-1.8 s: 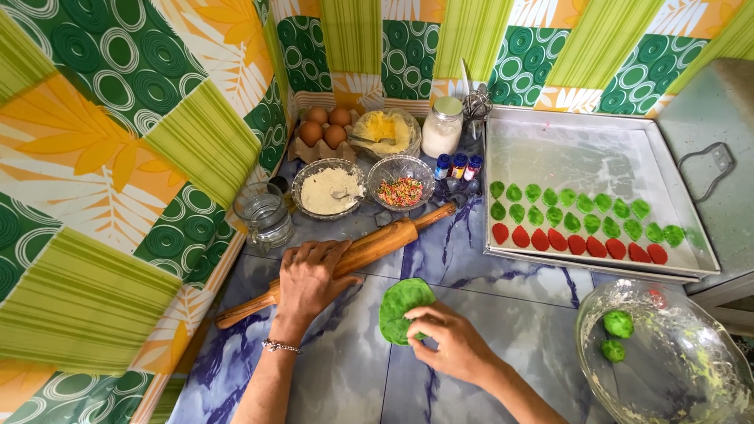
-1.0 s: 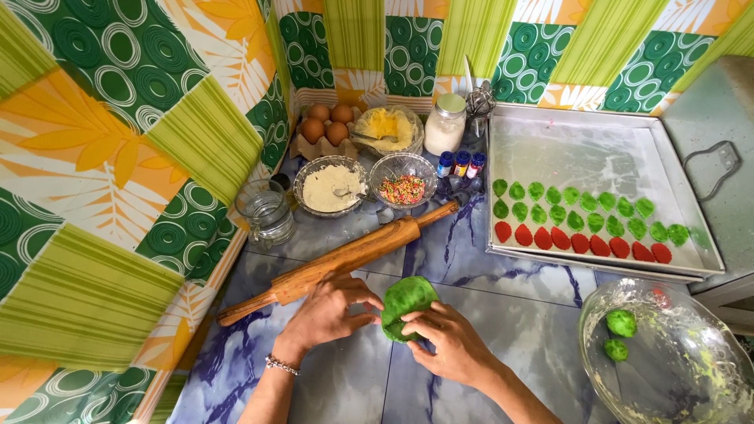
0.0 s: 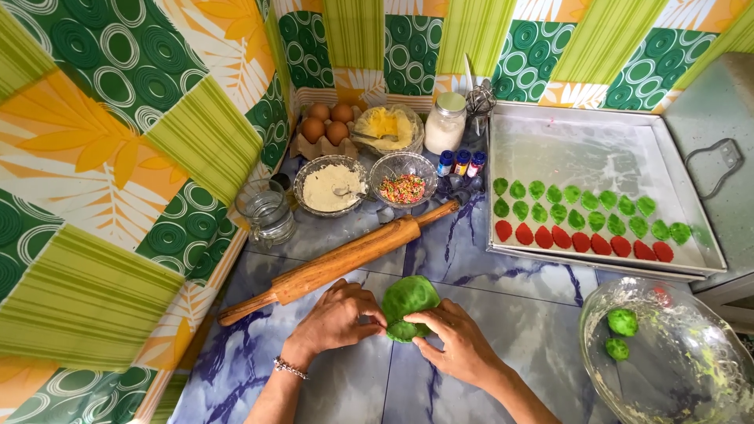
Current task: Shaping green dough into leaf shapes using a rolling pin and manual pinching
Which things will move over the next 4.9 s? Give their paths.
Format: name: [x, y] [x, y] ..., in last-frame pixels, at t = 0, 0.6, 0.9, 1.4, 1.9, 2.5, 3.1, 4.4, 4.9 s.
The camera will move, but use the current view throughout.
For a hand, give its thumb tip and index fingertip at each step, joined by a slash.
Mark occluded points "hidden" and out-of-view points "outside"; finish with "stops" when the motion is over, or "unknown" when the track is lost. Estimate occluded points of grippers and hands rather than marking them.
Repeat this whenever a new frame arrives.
left hand: [384, 332]/[384, 329] [384, 334]/[385, 330] [386, 328]/[390, 324] [390, 331]/[396, 325] [390, 331]/[396, 325] [387, 331]/[393, 320] [387, 330]/[399, 322] stops
right hand: [415, 339]/[408, 319] [418, 340]/[409, 319] [427, 325]/[418, 313] [413, 337]/[409, 321] [412, 336]/[407, 325] [415, 337]/[407, 325] [416, 336]/[408, 325] [423, 341]/[424, 342] [426, 345]/[417, 338]

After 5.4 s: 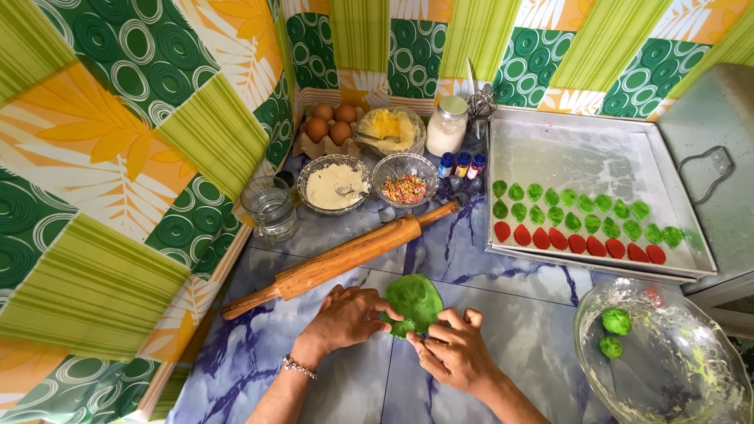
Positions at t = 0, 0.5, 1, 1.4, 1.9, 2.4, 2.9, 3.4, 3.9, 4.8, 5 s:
left hand: [390, 328]/[399, 322] [390, 327]/[398, 323] [390, 327]/[398, 322] [391, 329]/[399, 321] [391, 328]/[399, 322] [389, 327]/[397, 319] [390, 321]/[394, 322] [378, 316]/[394, 322] [386, 322]/[395, 326] [383, 326]/[380, 335] [372, 323]/[388, 333]
right hand: [417, 341]/[420, 346] [415, 347]/[403, 336] [414, 348]/[399, 335] [411, 345]/[400, 336] [410, 346]/[402, 339] [406, 337]/[408, 321] stops

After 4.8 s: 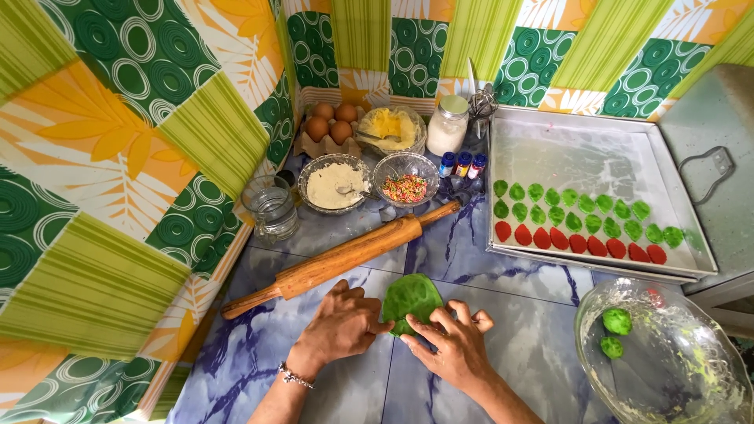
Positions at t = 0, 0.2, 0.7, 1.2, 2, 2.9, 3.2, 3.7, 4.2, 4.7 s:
left hand: [383, 326]/[380, 335] [372, 323]/[388, 333] [373, 321]/[391, 334] [375, 325]/[387, 333] [381, 325]/[402, 340] [389, 298]/[392, 281] [394, 292]/[395, 282] [401, 293]/[401, 293] [400, 304]/[397, 279] [403, 305]/[401, 277]

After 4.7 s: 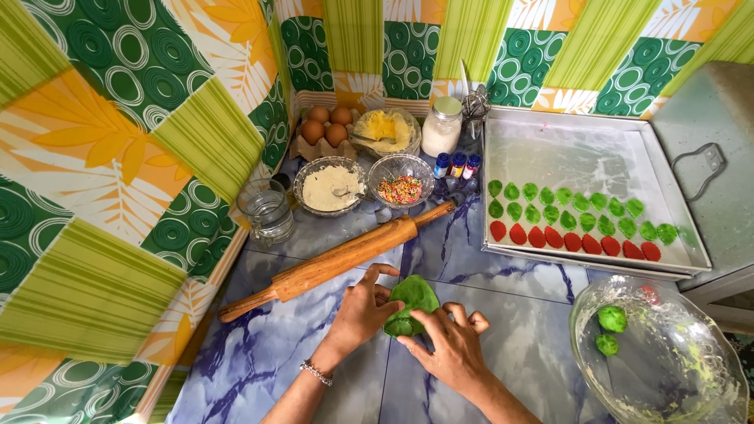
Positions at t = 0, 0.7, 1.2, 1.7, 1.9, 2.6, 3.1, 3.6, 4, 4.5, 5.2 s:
left hand: [400, 305]/[398, 278] [402, 310]/[410, 289] [406, 316]/[416, 299] [412, 330]/[403, 272] [414, 326]/[404, 272] [408, 331]/[406, 277] [394, 321]/[398, 280] [387, 324]/[392, 288] [391, 303]/[399, 287] [395, 301]/[398, 295] [396, 313]/[399, 308]
right hand: [399, 337]/[414, 314] [432, 308]/[435, 286] [430, 317]/[438, 306] [426, 315]/[433, 309] [425, 315]/[432, 307] [424, 314]/[426, 301] [419, 322]/[418, 307] [425, 312]/[422, 291] [432, 301]/[433, 276] [438, 301]/[430, 281] [442, 309]/[434, 297]

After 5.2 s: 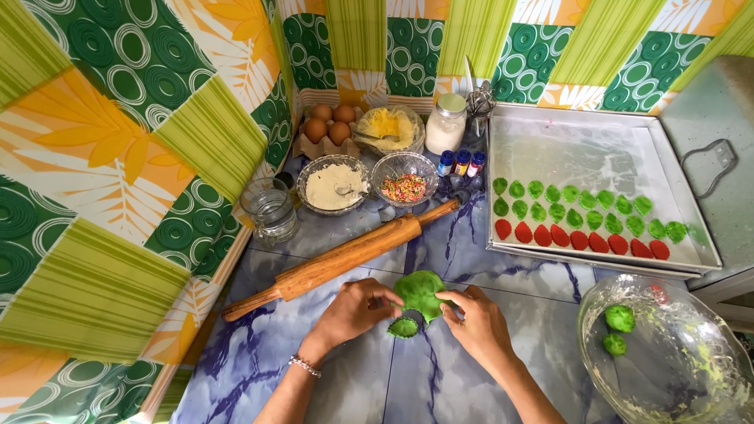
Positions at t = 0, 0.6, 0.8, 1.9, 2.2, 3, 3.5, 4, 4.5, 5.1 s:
left hand: [400, 312]/[403, 307] [392, 342]/[405, 316] [393, 339]/[405, 313] [383, 341]/[381, 334] [383, 341]/[383, 332] [381, 339]/[382, 341] [389, 330]/[373, 332] [390, 331]/[373, 330] [378, 332]/[381, 337] [386, 346]/[392, 352]
right hand: [446, 308]/[439, 296] [444, 322]/[426, 316] [435, 323]/[418, 316] [404, 341]/[400, 319] stops

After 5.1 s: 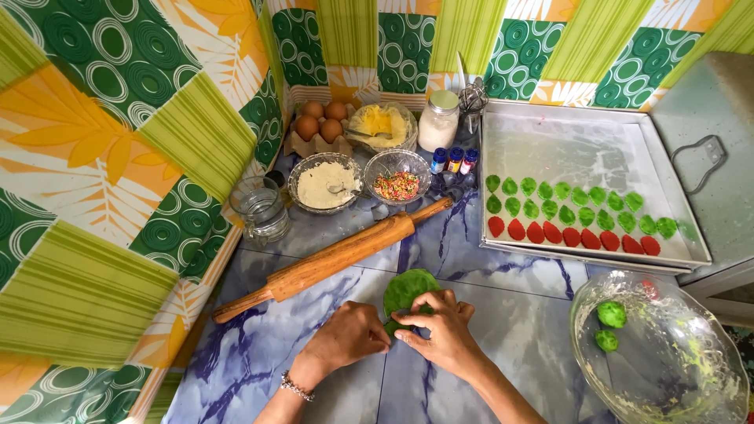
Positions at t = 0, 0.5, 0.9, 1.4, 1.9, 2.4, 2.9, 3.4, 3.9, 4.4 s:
small metal leaf cutter: [397, 326] [396, 326] [396, 326] [396, 326] [395, 326] [397, 325] [397, 326] [398, 325] [424, 310] [449, 280]
left hand: [380, 344]/[386, 350] [377, 353]/[385, 343] [377, 352]/[382, 340] [382, 359]/[392, 349] [383, 364]/[397, 347] [383, 339]/[384, 325] [383, 331]/[384, 323] [383, 338]/[388, 318] [392, 342]/[397, 334] [394, 340]/[399, 346]
right hand: [398, 336]/[395, 322] [397, 335]/[394, 320] [398, 335]/[394, 320] [399, 334]/[394, 321] [400, 334]/[394, 320] [401, 341]/[397, 320] [403, 339]/[397, 318] [403, 340]/[397, 318] [417, 325]/[413, 302] [445, 293]/[450, 277]

